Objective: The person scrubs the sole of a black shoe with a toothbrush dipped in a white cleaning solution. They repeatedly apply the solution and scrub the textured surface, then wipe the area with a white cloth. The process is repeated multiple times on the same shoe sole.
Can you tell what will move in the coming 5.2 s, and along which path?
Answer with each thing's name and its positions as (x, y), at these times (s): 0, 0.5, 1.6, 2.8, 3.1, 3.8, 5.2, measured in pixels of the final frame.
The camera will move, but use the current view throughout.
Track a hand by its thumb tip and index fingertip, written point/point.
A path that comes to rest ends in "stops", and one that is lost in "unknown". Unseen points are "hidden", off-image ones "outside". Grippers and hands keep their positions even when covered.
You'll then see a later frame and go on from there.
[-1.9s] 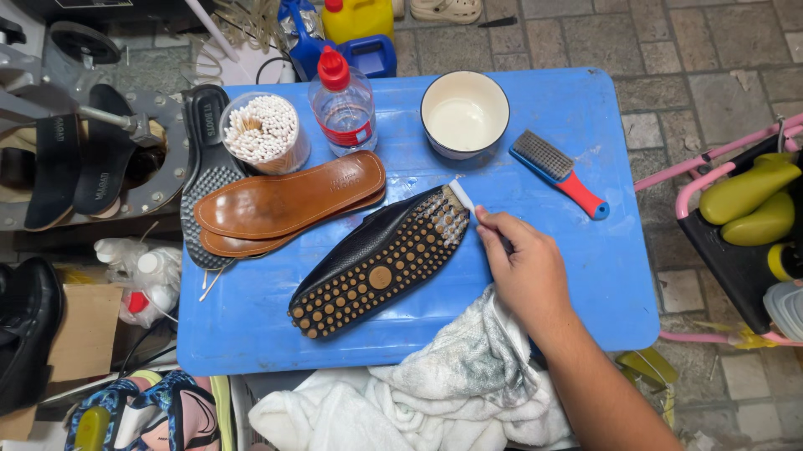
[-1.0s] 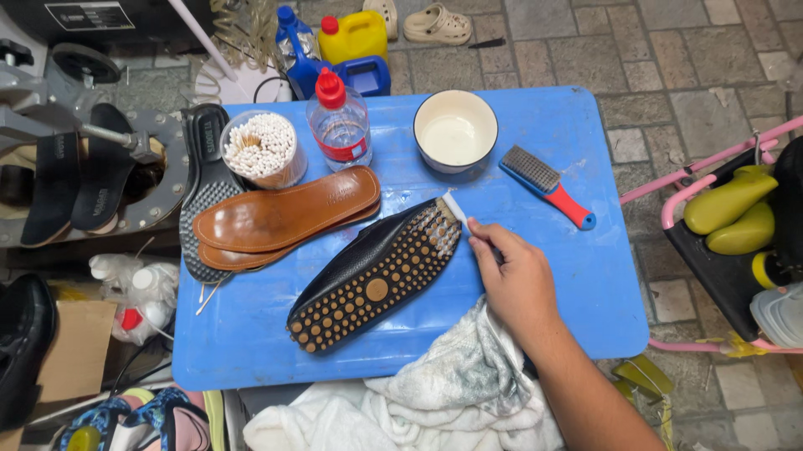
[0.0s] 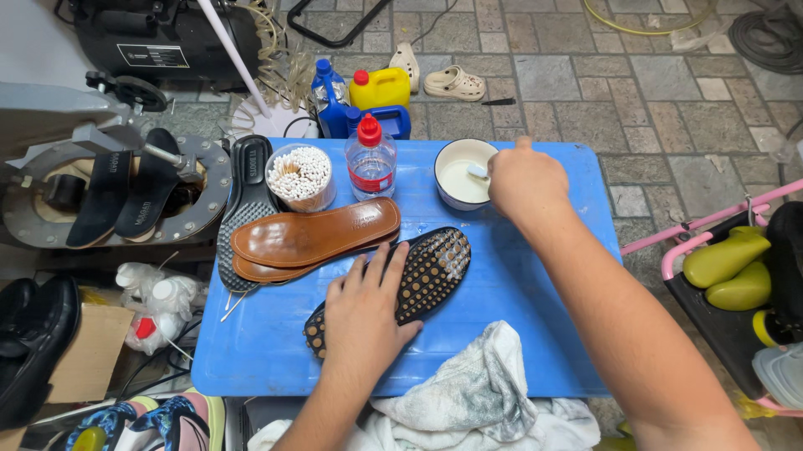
white toothbrush: (483, 172) (478, 228) (485, 238) (444, 262) (435, 275) (486, 238) (452, 290)
left hand: (418, 332)/(401, 241) (418, 326)/(391, 229) (417, 323)/(393, 228) (424, 324)/(388, 238) (421, 328)/(389, 239) (420, 324)/(384, 242) (421, 321)/(387, 230)
right hand: (507, 184)/(494, 175) (494, 250)/(488, 235) (495, 262)/(494, 250) (457, 291)/(453, 277) (456, 299)/(450, 284) (496, 255)/(495, 241) (478, 310)/(476, 300)

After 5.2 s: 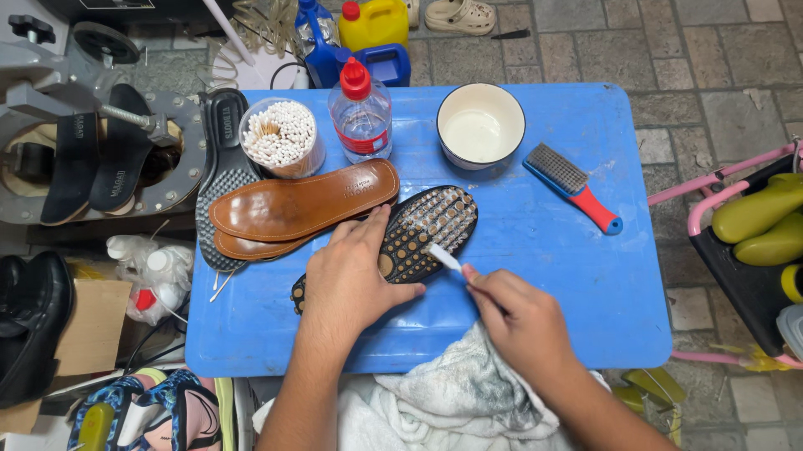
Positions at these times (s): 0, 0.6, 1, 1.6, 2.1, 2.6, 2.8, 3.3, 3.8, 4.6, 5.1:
black shoe with studded sole: (394, 248) (393, 247) (389, 248) (389, 246) (395, 252) (410, 260) stops
white toothbrush: (453, 263) (479, 248) (472, 249) (500, 224) (494, 213) (441, 238) (458, 226) (469, 209) (446, 264) (499, 126) (473, 233)
left hand: (420, 298)/(381, 202) (417, 297)/(385, 207) (409, 298)/(384, 205) (407, 299)/(388, 207) (418, 301)/(388, 211) (435, 302)/(394, 220) (436, 302)/(395, 219) (434, 301)/(395, 218) (433, 302)/(394, 217) (407, 313)/(384, 234) (407, 316)/(393, 231)
right hand: (481, 284)/(479, 274) (516, 262)/(497, 251) (509, 252)/(486, 242) (540, 235)/(516, 224) (511, 232)/(506, 222) (467, 258)/(462, 246) (470, 253)/(465, 243) (480, 240)/(473, 226) (470, 280)/(465, 272) (522, 137)/(514, 129) (502, 247)/(491, 229)

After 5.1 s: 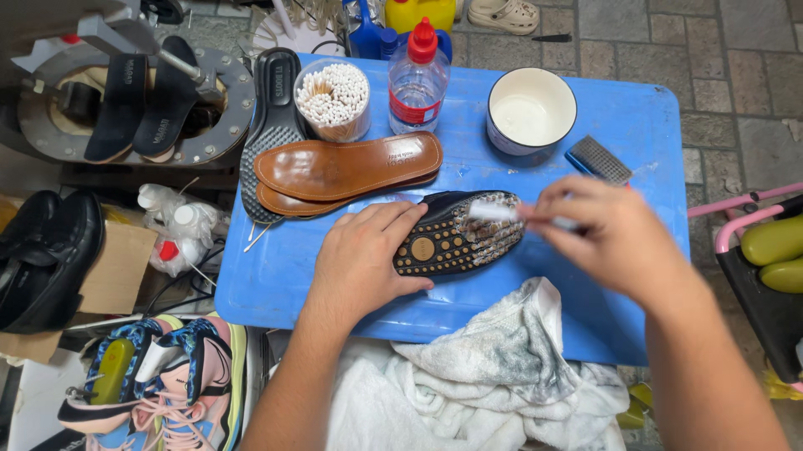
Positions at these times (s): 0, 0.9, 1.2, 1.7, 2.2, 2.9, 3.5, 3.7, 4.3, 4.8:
white toothbrush: (506, 213) (474, 219) (475, 216) (470, 270) (478, 255) (501, 262) (473, 269) (520, 242) (467, 263) (496, 230)
right hand: (534, 230)/(525, 210) (495, 235)/(489, 220) (493, 232)/(491, 218) (504, 289)/(488, 270) (507, 272)/(496, 259) (521, 275)/(525, 268) (500, 289)/(496, 276) (536, 256)/(536, 242) (482, 291)/(482, 281) (503, 256)/(504, 251)

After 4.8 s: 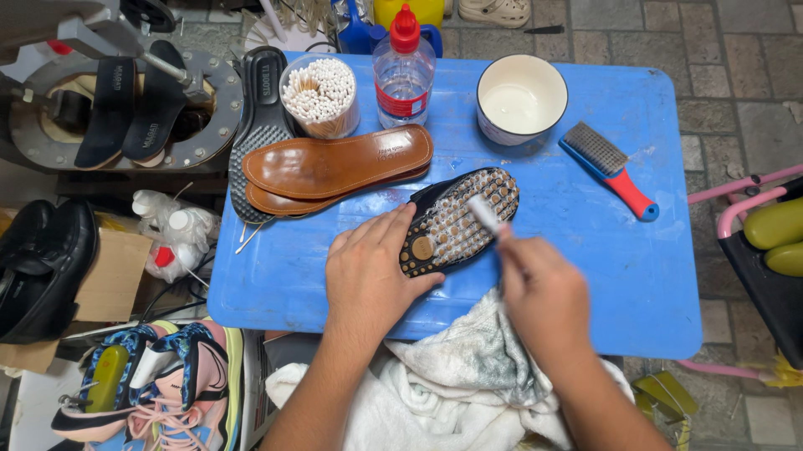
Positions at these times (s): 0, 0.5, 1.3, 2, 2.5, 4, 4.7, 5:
white toothbrush: (492, 222) (477, 217) (504, 200) (498, 193) (520, 187) (479, 200) (487, 208) (471, 240)
right hand: (500, 248)/(501, 243) (492, 239)/(490, 231) (514, 221)/(515, 209) (511, 215)/(509, 203) (533, 210)/(536, 194) (494, 227)/(489, 210) (500, 233)/(498, 222) (484, 265)/(485, 257)

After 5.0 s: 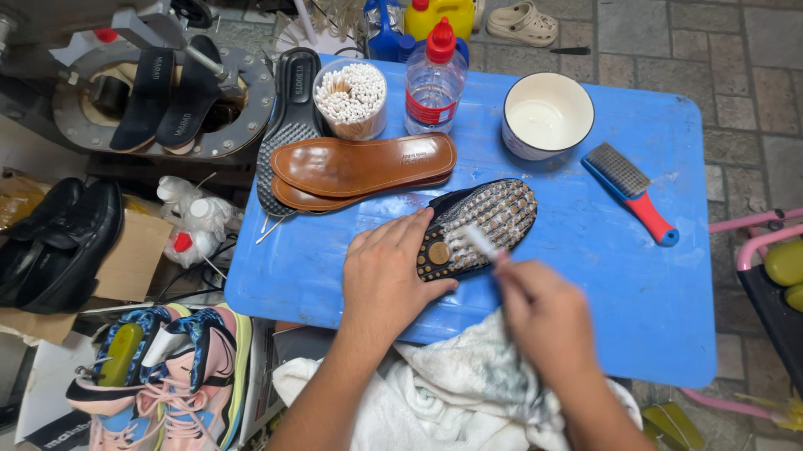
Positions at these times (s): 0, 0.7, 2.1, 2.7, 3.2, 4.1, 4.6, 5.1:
white toothbrush: (489, 249) (476, 262) (525, 236) (541, 189) (538, 186) (504, 233) (474, 263) (527, 225)
right hand: (501, 275)/(502, 267) (488, 289)/(492, 284) (536, 262)/(537, 254) (549, 211)/(552, 198) (547, 206)/(548, 197) (517, 258)/(512, 251) (489, 289)/(486, 276) (536, 248)/(537, 245)

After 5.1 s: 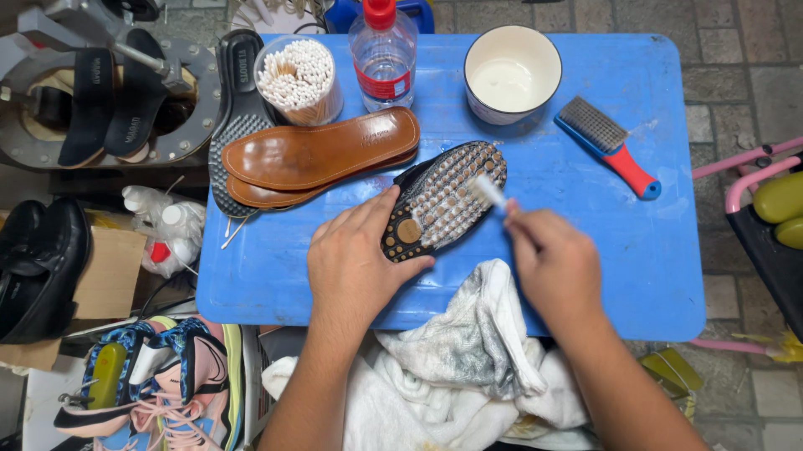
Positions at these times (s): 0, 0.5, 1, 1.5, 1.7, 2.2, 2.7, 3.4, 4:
white toothbrush: (498, 198) (511, 173) (512, 92) (517, 147) (505, 173) (482, 202) (496, 180) (514, 160) (497, 158)
right hand: (509, 222)/(511, 218) (523, 198)/(526, 188) (541, 107)/(531, 89) (538, 177)/(536, 153) (516, 200)/(514, 182) (506, 222)/(504, 210) (515, 206)/(517, 188) (525, 179)/(525, 166) (506, 185)/(503, 171)

